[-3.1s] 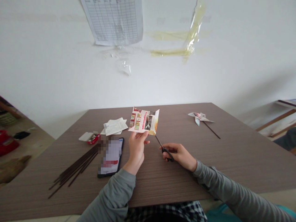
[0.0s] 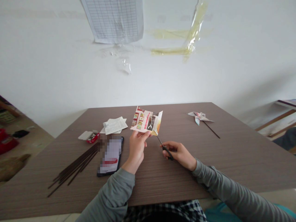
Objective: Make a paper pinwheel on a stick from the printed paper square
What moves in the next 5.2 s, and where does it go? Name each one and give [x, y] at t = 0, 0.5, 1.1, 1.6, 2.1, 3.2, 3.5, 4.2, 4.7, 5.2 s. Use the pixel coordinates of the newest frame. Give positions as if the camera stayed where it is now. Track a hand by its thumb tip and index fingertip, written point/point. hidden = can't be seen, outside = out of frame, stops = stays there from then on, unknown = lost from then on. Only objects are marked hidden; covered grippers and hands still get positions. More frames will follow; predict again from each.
printed paper square: [146, 121] [146, 121] [148, 123] [148, 124] [150, 124] [149, 124] [150, 125] [151, 127] stops
left hand: [151, 131]/[146, 128] [151, 131]/[147, 128] [153, 131]/[148, 129] [154, 132]/[149, 129] [154, 131]/[150, 130] [156, 131]/[148, 129] [157, 131]/[149, 130] [158, 132]/[150, 130] stops

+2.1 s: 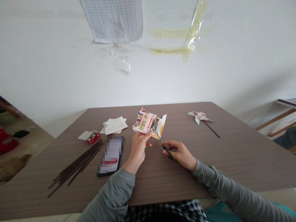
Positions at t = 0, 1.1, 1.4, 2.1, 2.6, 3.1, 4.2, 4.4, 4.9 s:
printed paper square: [150, 124] [149, 124] [150, 125] [151, 126] [151, 127] [152, 128] [150, 129] stops

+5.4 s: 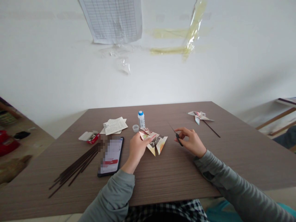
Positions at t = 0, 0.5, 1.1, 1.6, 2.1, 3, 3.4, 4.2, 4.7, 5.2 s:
printed paper square: [151, 136] [154, 141] [164, 145] stops
black-handled scissors: [176, 134] [176, 134] [168, 141] [166, 142] [165, 142] [159, 142] [138, 144] [129, 132] stops
right hand: [173, 140]/[173, 134] [174, 137]/[174, 136] [172, 141]/[169, 141] [171, 143]/[168, 146] [177, 142]/[171, 145] [168, 147]/[164, 144] [168, 147]/[164, 145] [168, 148]/[164, 145] [168, 148]/[164, 144] [166, 147]/[162, 146]

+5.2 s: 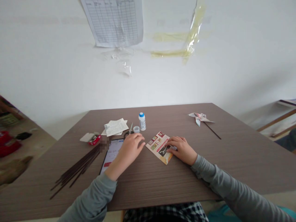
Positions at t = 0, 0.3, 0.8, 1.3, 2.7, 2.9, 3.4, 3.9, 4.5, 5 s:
printed paper square: [162, 147] [161, 147] [159, 147] [153, 144] [146, 145] stops
glue bottle with blue top: [142, 121] [142, 121] [142, 121] [142, 121] [141, 121] [142, 122] [154, 121] [162, 125] stops
left hand: [141, 142]/[145, 141] [156, 152]/[158, 142] [158, 156]/[160, 145] [151, 152]/[154, 143] [147, 149]/[149, 142] [148, 151]/[149, 143] [149, 153]/[149, 142] stops
right hand: [167, 149]/[163, 147] [164, 149]/[161, 147] [165, 149]/[158, 140] [158, 147]/[152, 137] [139, 128]/[139, 120] [140, 126]/[141, 122] [149, 125]/[152, 121] [159, 129]/[161, 123] [165, 131]/[159, 127] [166, 130]/[156, 127]

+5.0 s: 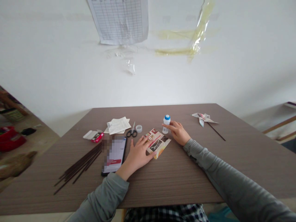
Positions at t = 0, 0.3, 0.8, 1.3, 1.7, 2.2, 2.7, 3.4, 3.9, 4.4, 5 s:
glue bottle with blue top: [166, 124] [168, 126] [169, 126] [162, 131] [162, 132] [162, 132] [163, 132] [163, 133] [171, 127] [168, 130] [163, 133]
left hand: [155, 153]/[155, 141] [156, 153]/[156, 141] [156, 153]/[155, 141] [157, 155]/[156, 141] [158, 155]/[157, 141] [158, 155]/[156, 141] [158, 155]/[157, 140] [159, 155]/[157, 140] stops
right hand: [171, 130]/[160, 126] [171, 130]/[161, 125] [163, 130]/[163, 126] [156, 136]/[160, 136] [156, 137]/[160, 137] [157, 138]/[160, 137] [158, 137]/[161, 137] [158, 137]/[162, 138] [164, 125]/[166, 130] unknown

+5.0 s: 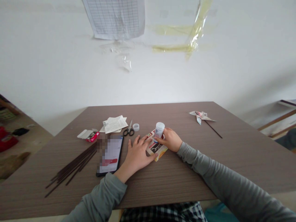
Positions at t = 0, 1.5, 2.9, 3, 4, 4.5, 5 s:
glue bottle with blue top: [159, 131] [164, 132] [165, 124] [164, 124] [156, 118] [142, 118] [141, 118]
left hand: [156, 155]/[153, 139] [155, 155]/[152, 140] [154, 155]/[151, 140] [154, 155]/[151, 140] [153, 155]/[151, 141] [149, 154]/[146, 140] [148, 155]/[146, 140]
right hand: [152, 138]/[156, 137] [163, 132]/[155, 125] [166, 126]/[160, 125] [166, 125]/[163, 125] [154, 123]/[155, 118] [141, 123]/[140, 118] [146, 124]/[143, 116]

